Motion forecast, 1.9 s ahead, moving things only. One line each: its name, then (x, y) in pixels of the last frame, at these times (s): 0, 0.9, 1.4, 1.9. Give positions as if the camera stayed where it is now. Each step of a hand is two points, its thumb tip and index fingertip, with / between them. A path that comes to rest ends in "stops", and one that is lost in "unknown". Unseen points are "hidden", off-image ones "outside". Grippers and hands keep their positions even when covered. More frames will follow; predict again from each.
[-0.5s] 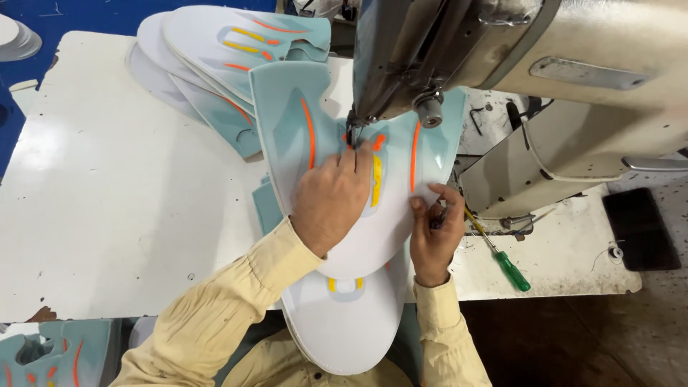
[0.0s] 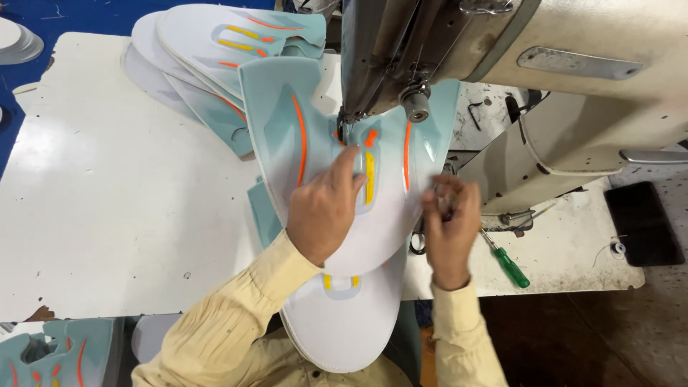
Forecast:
left hand: (364, 178)/(355, 149) (356, 169)/(347, 148) stops
right hand: (420, 192)/(436, 181) (375, 134)/(371, 103) (378, 139)/(367, 119) (375, 145)/(378, 127)

